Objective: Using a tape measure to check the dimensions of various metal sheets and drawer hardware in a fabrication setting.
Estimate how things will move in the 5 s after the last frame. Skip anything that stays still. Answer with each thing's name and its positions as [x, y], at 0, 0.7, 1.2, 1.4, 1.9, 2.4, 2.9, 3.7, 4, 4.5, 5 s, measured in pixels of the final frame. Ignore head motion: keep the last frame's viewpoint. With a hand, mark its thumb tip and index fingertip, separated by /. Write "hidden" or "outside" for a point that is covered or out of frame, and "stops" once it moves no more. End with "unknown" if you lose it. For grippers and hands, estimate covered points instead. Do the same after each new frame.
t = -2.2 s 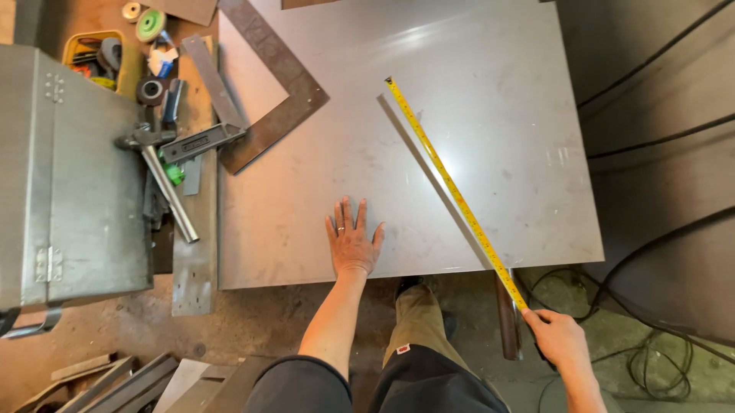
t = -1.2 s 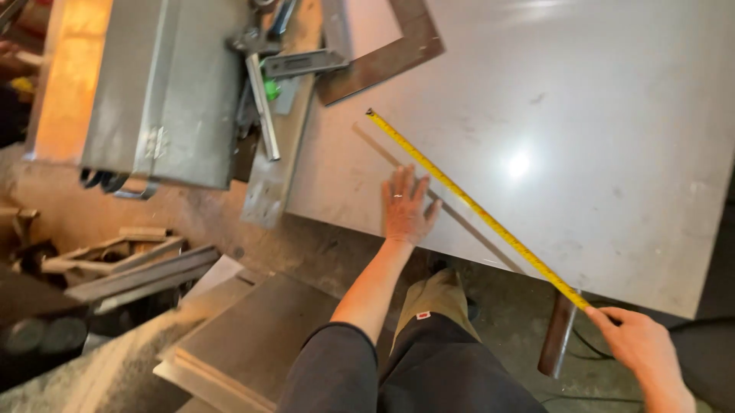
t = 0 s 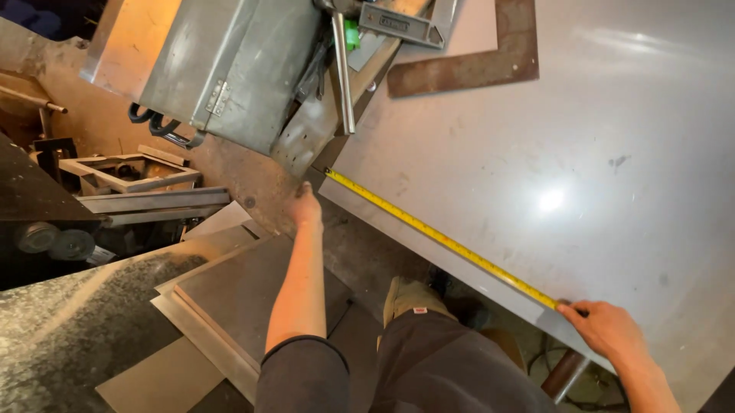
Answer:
yellow tape measure: [450, 243] [460, 254] [473, 254] stops
left hand: [308, 181]/[306, 182] [354, 200]/[337, 186] [413, 240]/[406, 224] [414, 240]/[408, 225] [421, 246]/[419, 230] [431, 252]/[431, 237] [412, 241]/[406, 227] [413, 245]/[403, 224] [413, 246]/[408, 227] [419, 251]/[423, 237] [419, 253]/[425, 238]
right hand: [561, 310]/[573, 314] [578, 321]/[591, 326] [611, 334]/[634, 342] [610, 335]/[633, 345] [612, 335]/[634, 347] [611, 336]/[634, 347] [610, 336]/[632, 348] [608, 341]/[630, 349] stops

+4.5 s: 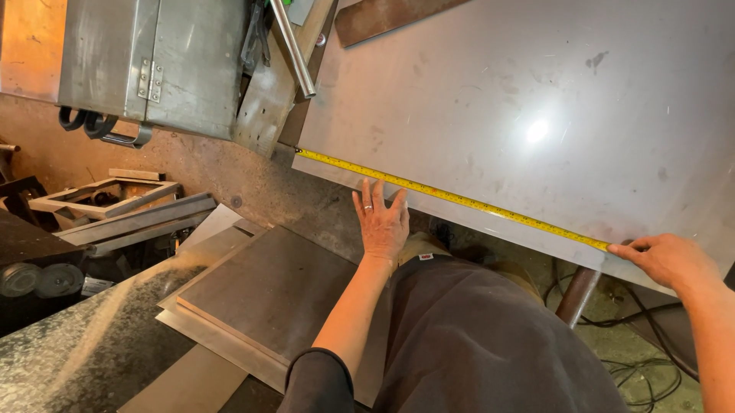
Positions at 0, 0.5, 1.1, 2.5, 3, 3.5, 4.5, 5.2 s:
yellow tape measure: [462, 202] [461, 203] [462, 203] [498, 205] [513, 214] [507, 198] [565, 237] [563, 235]
left hand: [403, 205]/[404, 190] [404, 207]/[406, 190] [412, 209]/[414, 193] [423, 207]/[413, 184] [427, 210]/[416, 187] [424, 211]/[416, 190] [422, 199]/[416, 191] [424, 193]/[411, 191]
right hand: [609, 252]/[633, 256] [607, 252]/[630, 255] [606, 252]/[628, 256] [730, 276]/[725, 275] [718, 278]/[718, 273] [728, 289]/[731, 283] [733, 294]/outside outside

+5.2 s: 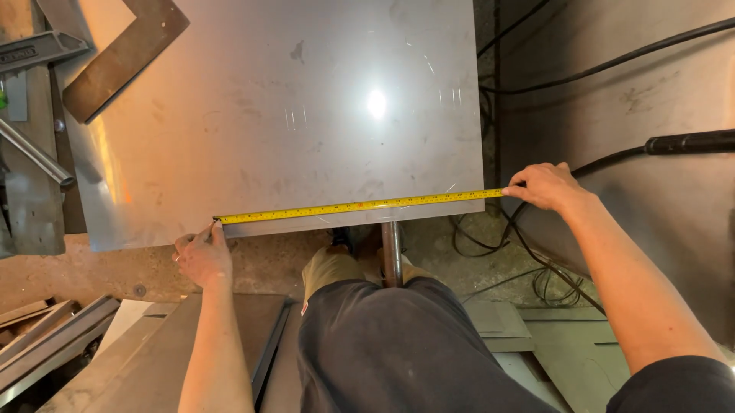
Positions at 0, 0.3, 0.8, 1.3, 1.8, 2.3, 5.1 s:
yellow tape measure: [367, 205] [366, 207] [355, 206] [341, 209] [341, 210] [343, 208] hidden
left hand: [219, 225]/[212, 227] [218, 225]/[213, 227] [219, 224]/[213, 226] [219, 224]/[213, 227] [218, 226]/[211, 228] [219, 225]/[214, 225] outside
right hand: [506, 193]/[515, 192] [498, 197]/[506, 196] [473, 196]/[489, 195] [444, 202]/[466, 202] stops

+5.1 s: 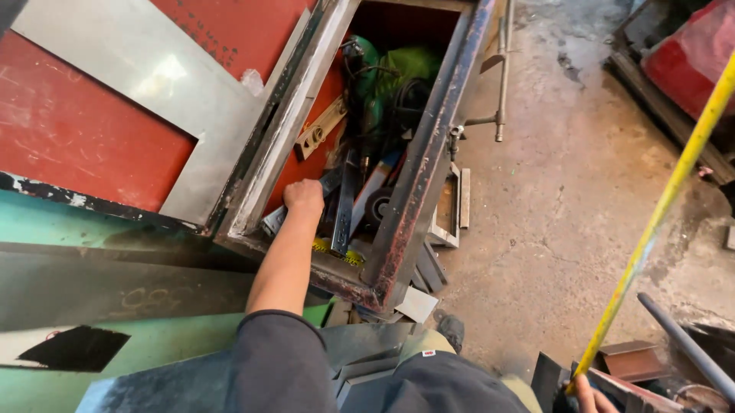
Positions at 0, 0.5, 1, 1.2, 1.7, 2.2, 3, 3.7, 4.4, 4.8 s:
yellow tape measure: hidden [481, 125] [430, 143] [425, 145] [461, 127] [441, 185] [398, 194] [384, 194] [375, 197] [375, 199]
silver metal drawer slide: [326, 185] [335, 136] [362, 146] [389, 156] [457, 205] [409, 173] [386, 181] [373, 180] [364, 182] [364, 185]
left hand: [312, 195]/[311, 192] [338, 190]/[317, 183] [366, 152]/[379, 133] [390, 151]/[401, 133] [482, 202]/[476, 188] [434, 177]/[445, 176] [416, 179]/[421, 164] [394, 181]/[400, 166] [387, 180]/[393, 165] [388, 180]/[393, 164]

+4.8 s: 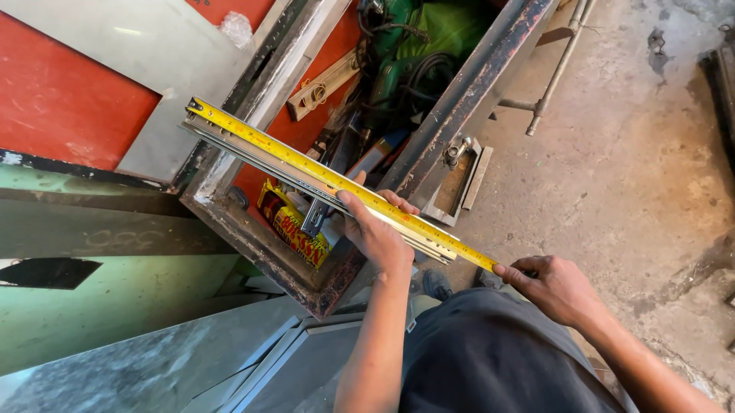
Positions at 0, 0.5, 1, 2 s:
yellow tape measure: [348, 188] [456, 142] [573, 172] [587, 163]
silver metal drawer slide: [319, 190] [326, 180] [329, 175] [367, 116]
left hand: [342, 196]/[363, 169] [347, 193]/[365, 169] [357, 191]/[371, 171] [369, 198]/[380, 208]
right hand: [499, 271]/[511, 275] [525, 260]/[525, 280] [575, 273]/[566, 292] [580, 272]/[571, 284]

